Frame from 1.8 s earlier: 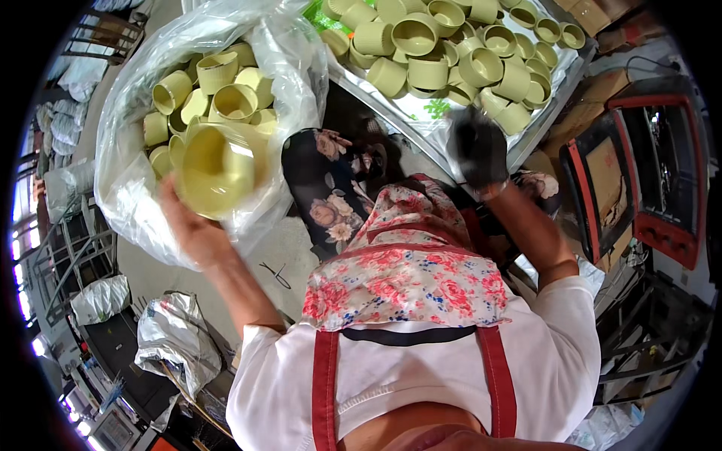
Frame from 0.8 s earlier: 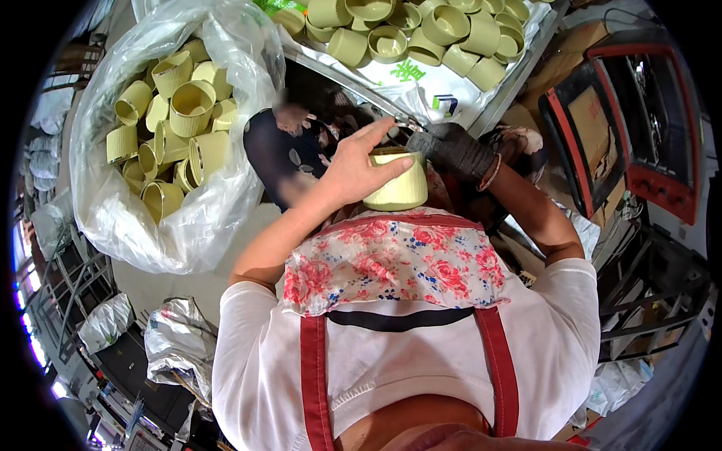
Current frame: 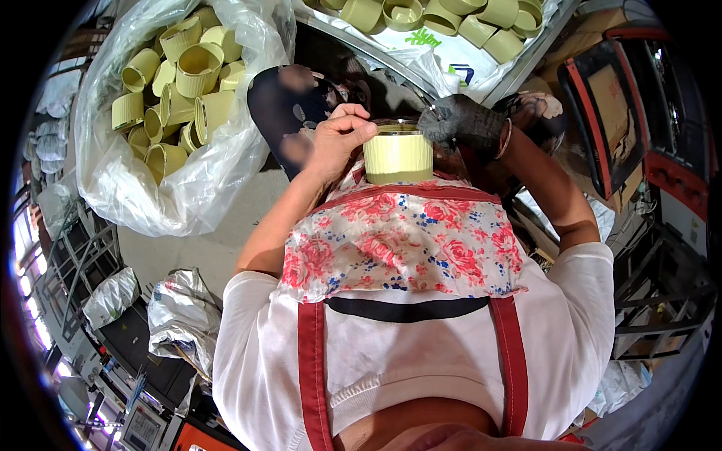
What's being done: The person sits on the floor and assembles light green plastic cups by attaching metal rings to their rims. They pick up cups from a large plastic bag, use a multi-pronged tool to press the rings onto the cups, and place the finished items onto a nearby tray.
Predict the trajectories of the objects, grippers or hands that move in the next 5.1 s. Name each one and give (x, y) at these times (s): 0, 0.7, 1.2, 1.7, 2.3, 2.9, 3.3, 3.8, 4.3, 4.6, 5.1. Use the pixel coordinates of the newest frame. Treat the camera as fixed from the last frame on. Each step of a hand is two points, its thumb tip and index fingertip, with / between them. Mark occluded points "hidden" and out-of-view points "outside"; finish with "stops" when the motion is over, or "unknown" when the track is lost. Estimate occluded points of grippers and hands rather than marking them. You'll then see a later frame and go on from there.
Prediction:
light green ribbed cup: (397, 153) (397, 166) (157, 121) (146, 108) stops
light green ribbed cup: (362, 12) (362, 12) (362, 12) (374, 18) (399, 154) (395, 143) (399, 166) (162, 141) hidden hidden hidden
light green ribbed cup: hidden hidden hidden hidden (362, 11) (362, 11) (362, 11) (362, 11) (383, 12) (467, 101) (401, 66)
bunch of shiny metal rings: (422, 116) (409, 107) outside outside (400, 125) hidden hidden hidden hidden hidden hidden
left hand: (372, 129)/(374, 131) (373, 118)/(368, 131) (112, 190)/(119, 163) (294, 67)/(288, 44) (384, 144)/(385, 132) (368, 127)/(385, 110) (373, 129)/(367, 138) (132, 183)/(138, 161) (277, 59)/(275, 57) (443, 91)/(446, 76) (389, 62)/(385, 68)
right hand: (426, 136)/(425, 134) (420, 138)/(410, 132) (417, 1)/outside (395, 18)/(390, 12) (426, 137)/(417, 129) (433, 149)/(433, 144) (417, 152)/(412, 134) (401, 21)/(391, 30) (394, 8)/(393, 5) (469, 63)/(464, 51) (666, 111)/(669, 118)

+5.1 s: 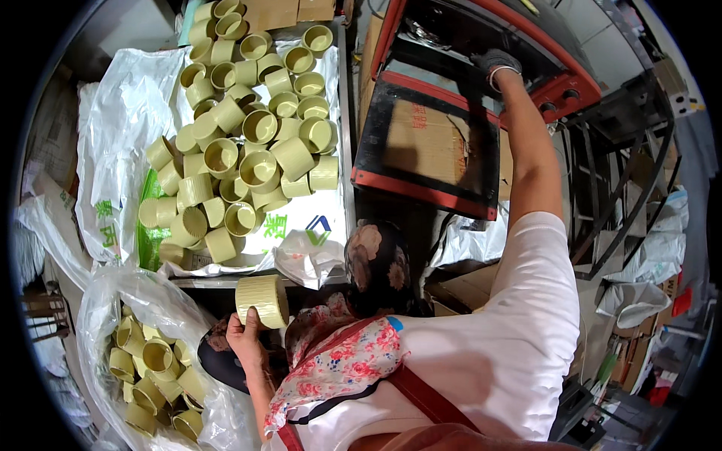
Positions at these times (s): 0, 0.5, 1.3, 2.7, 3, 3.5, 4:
light green ribbed cup: (262, 301) (296, 320) (300, 370) (307, 358) (299, 359) (304, 366) (234, 395)
bunch of shiny metal rings: (476, 56) (359, 177) (253, 373) (265, 374) (257, 381) (256, 390) (203, 376)
left hand: (251, 311)/(254, 314) (271, 314)/(272, 321) (274, 349)/(279, 351) (280, 365)/(284, 363) (272, 369)/(269, 353) (264, 369)/(269, 370) (199, 414)/(199, 409)
right hand: (475, 57)/(484, 55) (394, 169)/(389, 159) (298, 345)/(301, 338) (304, 344)/(303, 337) (306, 356)/(307, 348) (292, 357)/(297, 349) (259, 317)/(242, 317)

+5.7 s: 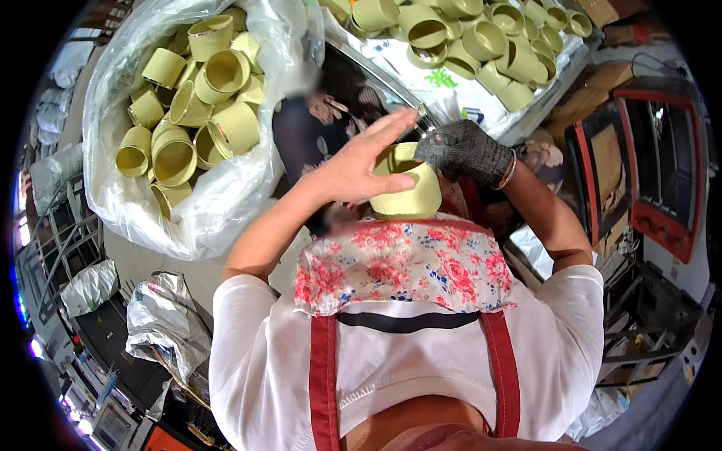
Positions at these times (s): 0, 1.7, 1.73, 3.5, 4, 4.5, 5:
light green ribbed cup: (405, 183) (396, 195) (387, 189) (168, 104) stops
light green ribbed cup: (421, 25) (421, 25) (421, 25) (398, 196) (386, 198) (394, 197) (376, 193)
bunch of shiny metal rings: (429, 120) (416, 134) (420, 124) (434, 153) (453, 146) (434, 157) (413, 127)
left hand: (409, 176)/(412, 120) (383, 163)/(392, 154) (366, 157)/(375, 145) (406, 179)/(405, 161) (364, 181)/(370, 174) (363, 170)/(380, 158) (348, 152)/(350, 142)
right hand: (429, 160)/(420, 151) (424, 158)/(422, 145) (429, 141)/(429, 128) (429, 186)/(419, 171) (428, 187)/(419, 177) (421, 176)/(418, 165) (406, 151)/(405, 145)

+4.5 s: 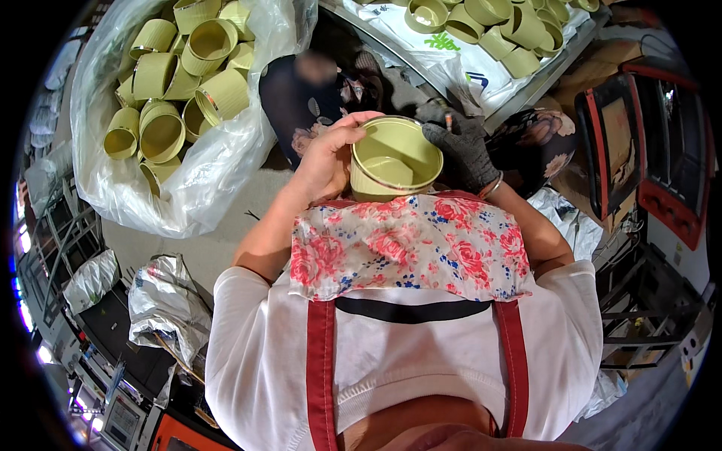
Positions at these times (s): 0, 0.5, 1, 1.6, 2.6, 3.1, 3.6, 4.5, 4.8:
light green ribbed cup: (396, 159) (377, 154) (171, 82) (171, 82) (171, 82) (171, 82) hidden hidden hidden
light green ribbed cup: (425, 15) (425, 15) (430, 22) (403, 139) (411, 159) (404, 170) (189, 73) hidden hidden
bunch of shiny metal rings: (440, 115) (417, 83) (437, 27) (415, 106) hidden hidden hidden hidden hidden
left hand: (362, 127)/(381, 116) (346, 107)/(348, 97) (189, 111)/(191, 101) (408, 126)/(410, 110) (385, 126)/(400, 121) (383, 130)/(383, 130) (153, 73)/(155, 63) (342, 7)/(336, 8) (332, 7)/(328, 8)
right hand: (426, 135)/(423, 123) (409, 108)/(408, 101) (419, 37)/(424, 33) (436, 126)/(432, 124) (441, 143)/(437, 125) (412, 146)/(408, 137) (561, 120)/(560, 116) (518, 266)/(518, 267) (518, 253)/(518, 259)

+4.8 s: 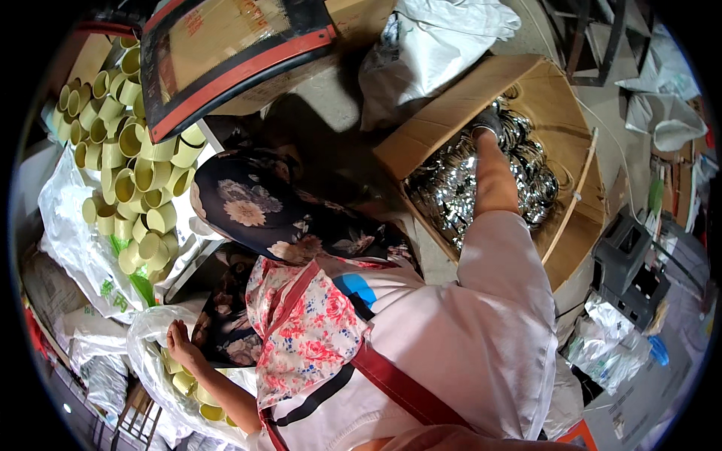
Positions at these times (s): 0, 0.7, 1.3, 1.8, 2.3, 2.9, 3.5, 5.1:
bunch of shiny metal rings: (487, 109) (516, 107) outside hidden hidden hidden hidden hidden
left hand: (172, 327)/(174, 322) (160, 298)/(164, 292) (171, 312)/(173, 305) (172, 322)/(173, 315) (168, 324)/(170, 316) (170, 322)/(171, 314) (169, 321)/(171, 314) (165, 265)/(169, 263)
right hand: (476, 110)/(488, 108) (538, 121)/(537, 124) outside unknown

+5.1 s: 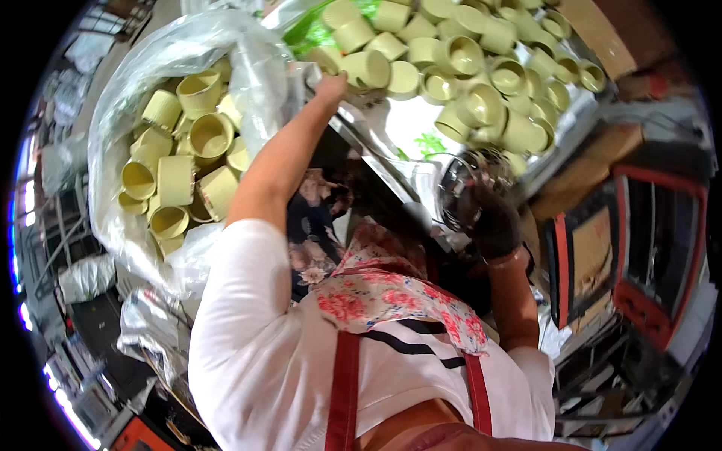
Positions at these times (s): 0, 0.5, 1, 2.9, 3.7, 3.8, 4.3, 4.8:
light green ribbed cup: (365, 70) (371, 69) (407, 177) (343, 270) (180, 172) stops
light green ribbed cup: hidden hidden (365, 73) (365, 73) (365, 73) (366, 71) (398, 164) (362, 266)
bunch of shiny metal rings: (476, 183) (485, 156) (515, 164) (392, 226) (468, 159) (484, 159) (493, 161) (413, 234)
left hand: (354, 78)/(350, 79) (370, 66)/(355, 75) (419, 152)/(408, 157) (312, 244)/(311, 242) (347, 85)/(350, 75) (365, 89)/(370, 81) (404, 142)/(398, 146) (388, 231)/(388, 233)
right hand: (474, 197)/(464, 193) (473, 172)/(470, 170) (479, 179)/(481, 166) (381, 250)/(375, 237) (453, 172)/(444, 176) (466, 170)/(455, 173) (460, 181)/(456, 175) (394, 258)/(392, 239)

